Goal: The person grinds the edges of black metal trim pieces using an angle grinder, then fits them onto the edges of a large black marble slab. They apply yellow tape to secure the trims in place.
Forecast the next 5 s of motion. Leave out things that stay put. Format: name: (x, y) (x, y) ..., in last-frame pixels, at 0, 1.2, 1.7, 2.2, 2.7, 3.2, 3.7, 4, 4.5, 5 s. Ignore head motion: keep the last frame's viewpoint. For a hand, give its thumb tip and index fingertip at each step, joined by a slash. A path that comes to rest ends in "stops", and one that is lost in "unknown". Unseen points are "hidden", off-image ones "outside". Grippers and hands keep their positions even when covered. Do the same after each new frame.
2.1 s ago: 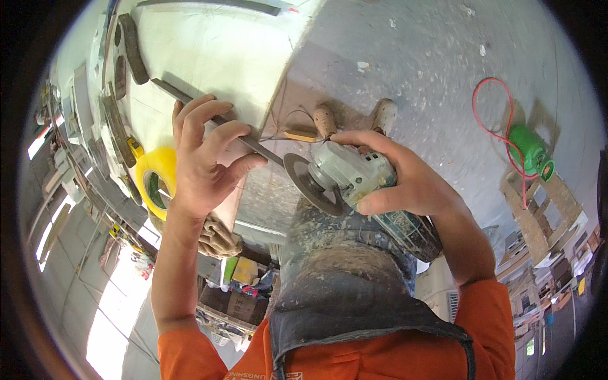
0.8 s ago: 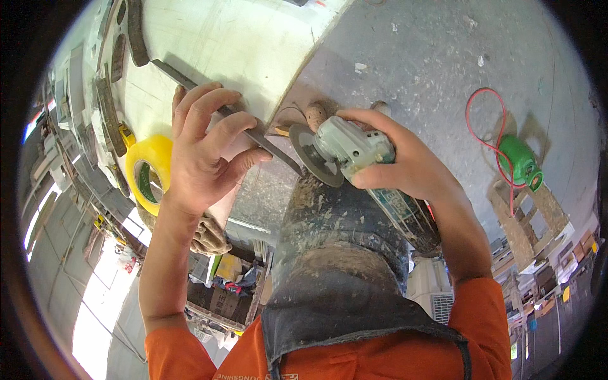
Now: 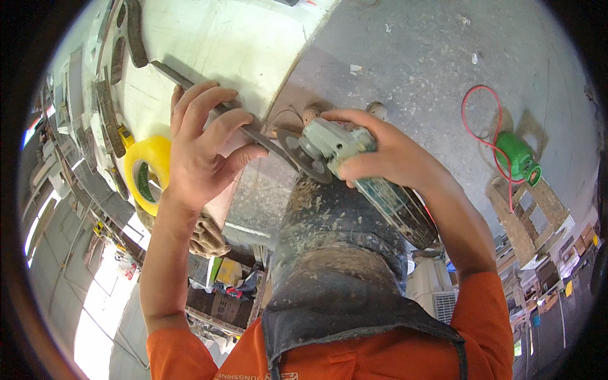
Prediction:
angle grinder: (366, 171) (378, 198) (379, 183) (370, 176) (366, 170) (376, 181) (369, 178) (364, 176) (365, 179) (371, 180)
black trim piece with pointed end: (228, 113) (238, 104) (235, 114) (232, 117) (231, 117) (234, 108) stops
left hand: (259, 154)/(245, 115) (282, 144)/(271, 97) (278, 156)/(262, 111) (274, 159)/(260, 119) (275, 158)/(261, 117) (283, 148)/(266, 102) stops
right hand: (344, 169)/(328, 116) (357, 205)/(385, 136) (382, 190)/(350, 127) (369, 192)/(338, 125) (355, 171)/(333, 123) (360, 203)/(387, 132) unknown

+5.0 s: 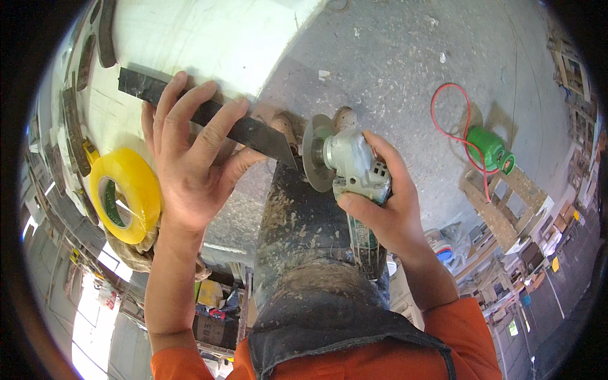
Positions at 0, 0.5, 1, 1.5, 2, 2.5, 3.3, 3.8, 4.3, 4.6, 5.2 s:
angle grinder: (359, 183) (354, 183) (388, 208) (448, 208) (487, 118) (492, 123) (394, 181) stops
black trim piece with pointed end: (209, 112) (208, 111) (212, 112) (216, 86) (198, 86) (219, 102) (228, 71) stops
left hand: (262, 157)/(244, 105) (260, 155)/(241, 102) (259, 151)/(247, 105) (274, 135)/(258, 86) (222, 85)/(165, 84) (211, 139)/(213, 84) (233, 90)/(261, 49) stops
right hand: (342, 200)/(363, 137) (333, 199)/(354, 133) (390, 181)/(387, 141) (492, 185)/(450, 147) (520, 69)/(456, 57) (511, 76)/(464, 59) (401, 137)/(387, 96) (401, 136)/(384, 97) stops

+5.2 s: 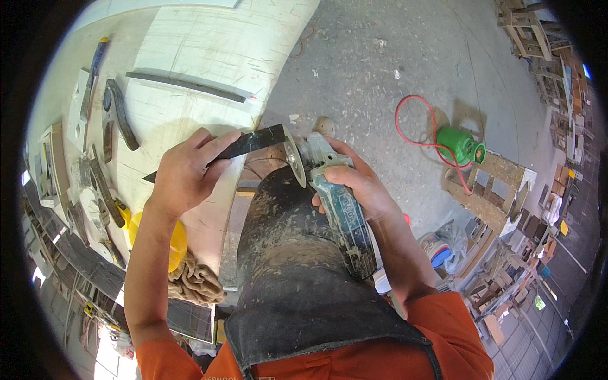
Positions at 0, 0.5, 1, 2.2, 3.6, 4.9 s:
angle grinder: (337, 199) (339, 197) (337, 195) (335, 202) (329, 183) (388, 199)
black trim piece with pointed end: (217, 151) (218, 151) (218, 151) (218, 151) (224, 150) (192, 143)
black trim piece with notched end: (186, 84) (186, 84) (186, 84) (186, 84) (186, 84) (204, 90)
left hand: (224, 164)/(236, 133) (220, 165)/(234, 133) (222, 164)/(235, 133) (221, 166)/(235, 134) (215, 169)/(226, 135) (162, 111)/(161, 102)
right hand: (327, 172)/(321, 142) (329, 170)/(321, 144) (329, 167)/(321, 135) (324, 175)/(318, 147) (316, 165)/(329, 132) (392, 171)/(398, 143)

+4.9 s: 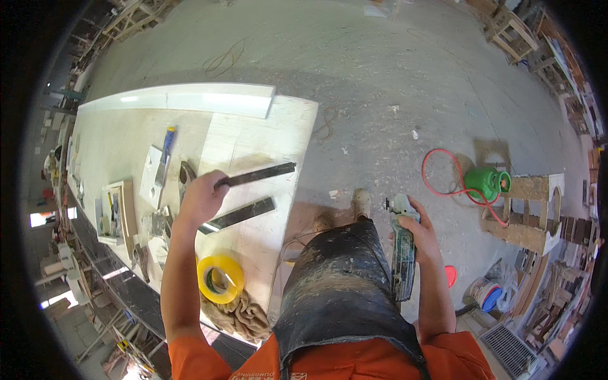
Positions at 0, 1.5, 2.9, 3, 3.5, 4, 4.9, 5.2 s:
angle grinder: (403, 242) (354, 229) (357, 223) (356, 221) (356, 228) (357, 231) (419, 201) (413, 151)
black trim piece with notched end: (255, 176) (276, 187) (279, 187) (279, 188) (278, 187) (278, 187) (254, 177) (252, 185)
left hand: (226, 189)/(224, 183) (261, 200)/(250, 198) (261, 201)/(252, 196) (261, 200)/(252, 196) (261, 201)/(252, 196) (262, 200)/(252, 196) (251, 185)/(241, 170) (292, 192)/(273, 205)
right hand: (400, 218)/(405, 196) (345, 208)/(345, 187) (346, 202)/(345, 182) (346, 200)/(344, 180) (345, 205)/(345, 187) (344, 211)/(343, 194) (415, 173)/(402, 164) (400, 127)/(385, 132)

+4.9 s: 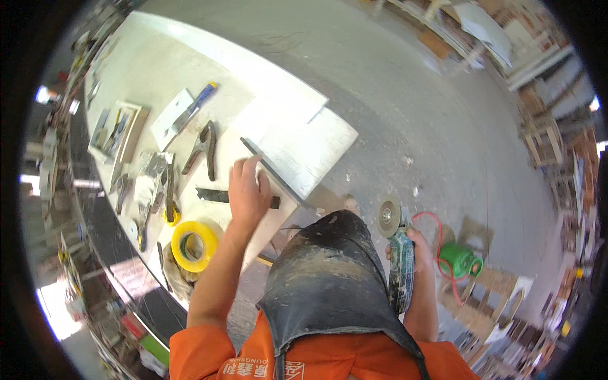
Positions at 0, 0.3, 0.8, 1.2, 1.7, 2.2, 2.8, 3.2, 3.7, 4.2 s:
angle grinder: (400, 255) (414, 211) (418, 176) (414, 164) (385, 153) (383, 151) (395, 150) (383, 149) (384, 153) (357, 168)
black trim piece with notched end: (271, 171) (262, 177) (270, 193) (313, 177) (316, 167) stops
left hand: (264, 177)/(262, 159) (296, 200)/(272, 202) (291, 226)/(291, 222) (300, 207)/(292, 212) (298, 190)/(291, 191) (299, 189)/(292, 190) (299, 189)/(292, 188) (298, 188)/(292, 187) (309, 184)/(299, 190) (312, 181)/(302, 188)
right hand: (408, 230)/(399, 217) (413, 187)/(398, 184) (424, 155)/(403, 164) (410, 154)/(412, 134) (378, 167)/(385, 132) (378, 165)/(383, 131) (386, 160)/(393, 129) (379, 163)/(383, 129) (379, 170)/(385, 132) (358, 186)/(359, 147)

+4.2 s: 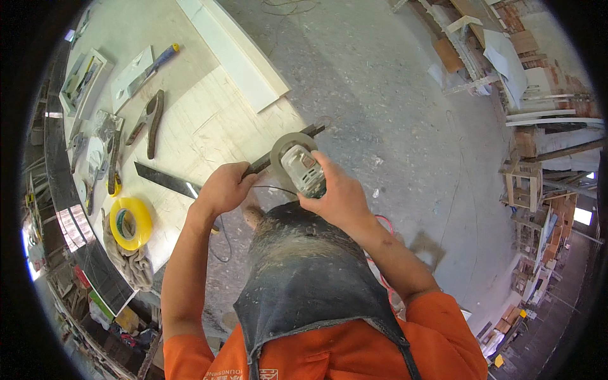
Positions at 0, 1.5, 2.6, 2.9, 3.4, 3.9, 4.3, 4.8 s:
angle grinder: (307, 176) (316, 171) (344, 198) (344, 195) (349, 192) (353, 192) (353, 187) (357, 185)
black trim piece with notched end: (269, 159) (270, 153) (276, 147) stops
left hand: (255, 176)/(245, 180) (250, 178)/(241, 180) (277, 156)/(283, 133) (276, 157)/(283, 134) (277, 157)/(285, 134) (272, 158)/(284, 135) (275, 159)/(289, 135) (277, 161)/(289, 136)
right hand: (302, 195)/(316, 152) (306, 189)/(327, 151) (343, 167)/(325, 180) (342, 167)/(325, 180) (342, 165)/(328, 178) (350, 165)/(335, 178) (354, 164)/(336, 175) (357, 164)/(339, 172)

